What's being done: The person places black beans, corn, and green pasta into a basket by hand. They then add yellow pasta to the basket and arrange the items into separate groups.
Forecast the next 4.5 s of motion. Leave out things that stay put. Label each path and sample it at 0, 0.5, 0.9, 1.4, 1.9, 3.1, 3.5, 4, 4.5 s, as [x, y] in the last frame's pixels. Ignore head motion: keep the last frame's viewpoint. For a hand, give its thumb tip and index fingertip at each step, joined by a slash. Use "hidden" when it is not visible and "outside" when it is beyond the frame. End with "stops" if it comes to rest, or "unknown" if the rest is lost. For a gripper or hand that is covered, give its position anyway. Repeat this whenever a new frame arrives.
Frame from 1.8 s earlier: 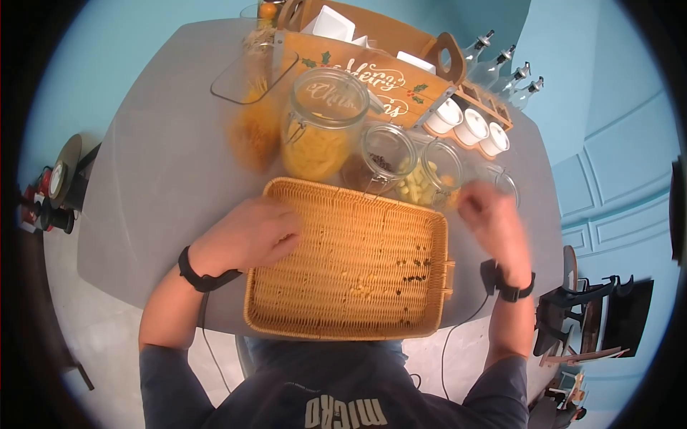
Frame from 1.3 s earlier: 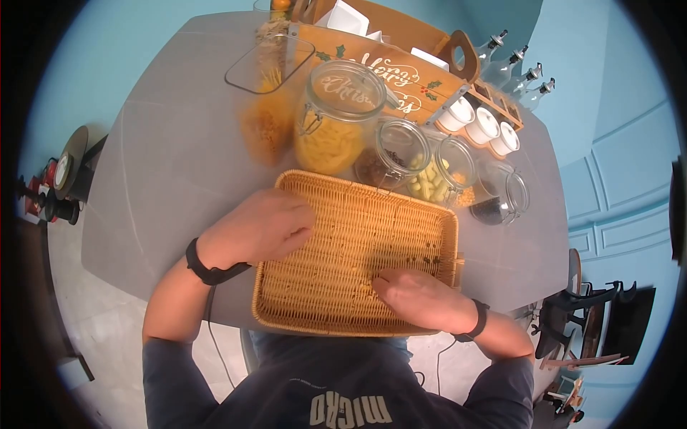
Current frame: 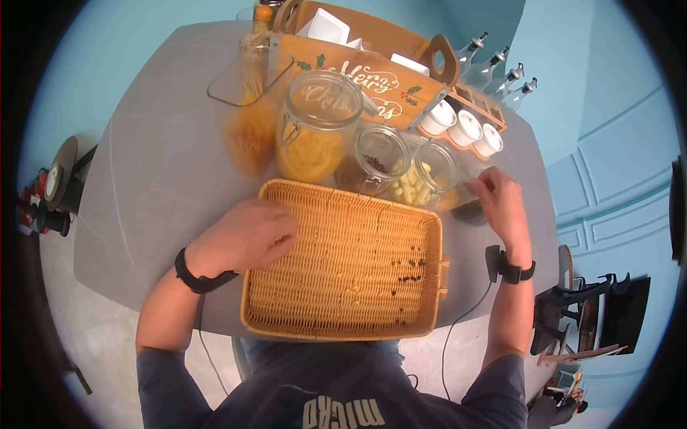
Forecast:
right hand: [477, 182]/[482, 183] [385, 298]/[394, 290] [385, 297]/[387, 292] [376, 281]/[380, 275] [473, 194]/[477, 189] [380, 274]/[374, 268] [357, 281]/[352, 273] [387, 269]/[382, 259] [476, 190]/[478, 181]

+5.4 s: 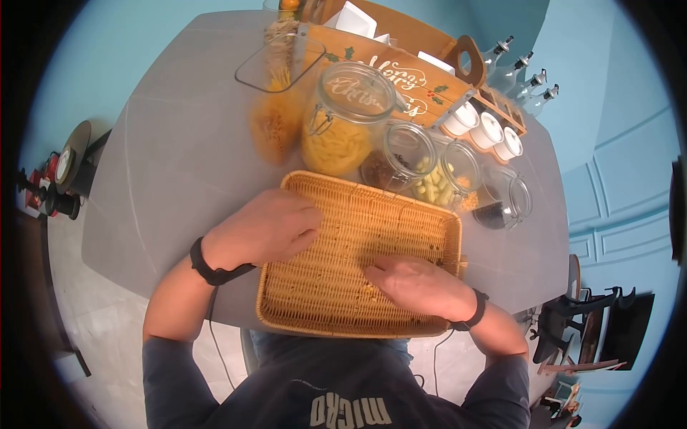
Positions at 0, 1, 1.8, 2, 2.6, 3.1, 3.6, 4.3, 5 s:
pinch of yellow corn kernels: [370, 290] [370, 290] [370, 290] [370, 290] [370, 290] [370, 290] [370, 290] [370, 290] [358, 281]
right hand: [385, 286]/[378, 275] [487, 200]/[489, 195] [381, 287]/[381, 282] [376, 292]/[375, 286] [402, 279]/[402, 272] [384, 295]/[385, 287] [509, 190]/[510, 185] [378, 307]/[387, 303] [374, 293]/[375, 288]

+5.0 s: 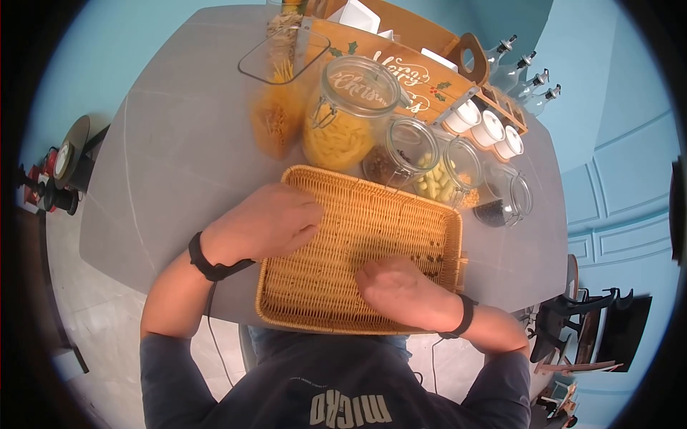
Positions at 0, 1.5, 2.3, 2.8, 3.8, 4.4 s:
pinch of yellow corn kernels: [360, 277] [509, 171] hidden hidden hidden hidden
right hand: [375, 289]/[376, 284] [511, 176]/[511, 176] [377, 293]/[372, 283] [462, 224]/[462, 217] [371, 297]/[370, 289] [503, 198]/[504, 189]

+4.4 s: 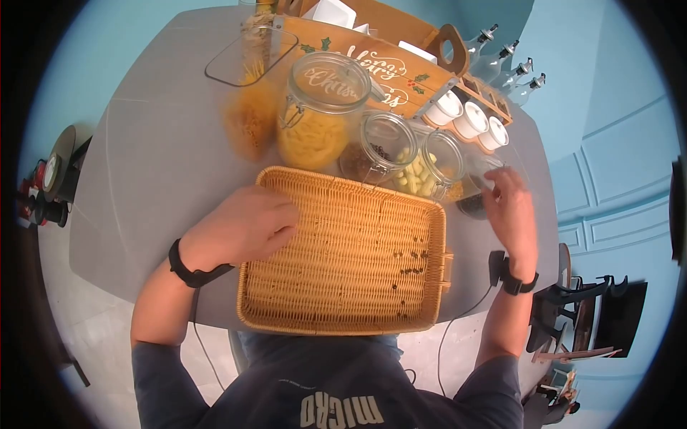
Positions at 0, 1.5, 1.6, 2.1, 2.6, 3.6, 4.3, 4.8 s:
right hand: [486, 191]/[488, 182] [425, 250]/[423, 242] [422, 251]/[421, 243] [428, 256]/[422, 254] [491, 219]/[488, 210] [427, 258]/[426, 259] [521, 190]/[523, 188] [444, 249]/[445, 249]

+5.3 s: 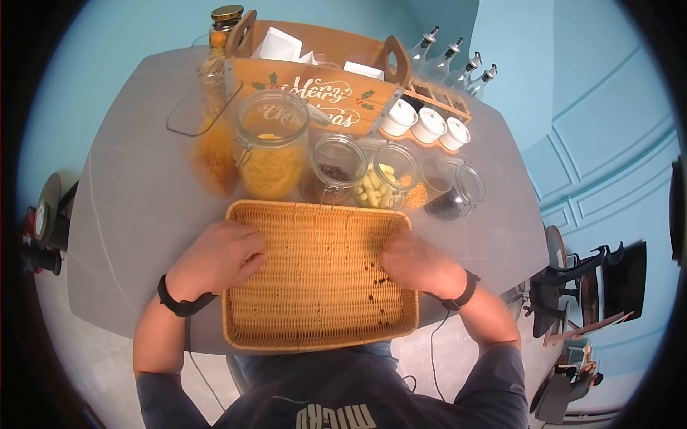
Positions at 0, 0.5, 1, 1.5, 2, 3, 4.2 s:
right hand: [391, 268]/[395, 266] [435, 221]/[443, 221] [468, 184]/[474, 183] [388, 265]/[391, 262] [373, 268]/[382, 265] [393, 257]/[401, 251] [386, 283]/[381, 280]

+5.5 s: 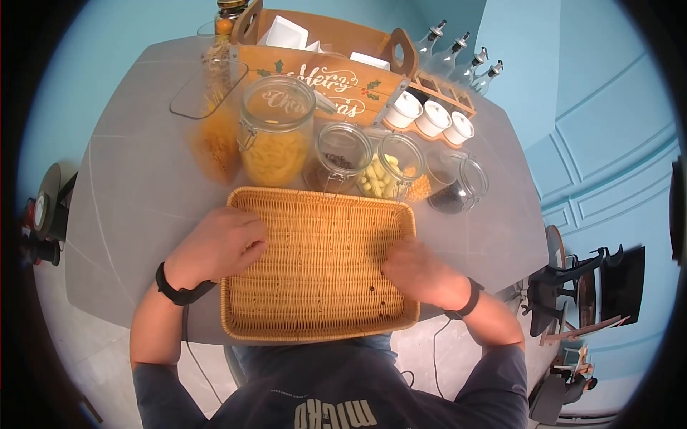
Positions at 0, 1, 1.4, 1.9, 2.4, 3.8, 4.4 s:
black bean: [371, 287] [371, 287] [371, 287] [371, 287] [371, 287] hidden [476, 179]
right hand: [397, 272]/[396, 272] [391, 271]/[394, 271] [395, 275]/[395, 275] [399, 277]/[397, 277] [397, 278]/[396, 277] [379, 292]/[384, 291] [478, 184]/[483, 184]

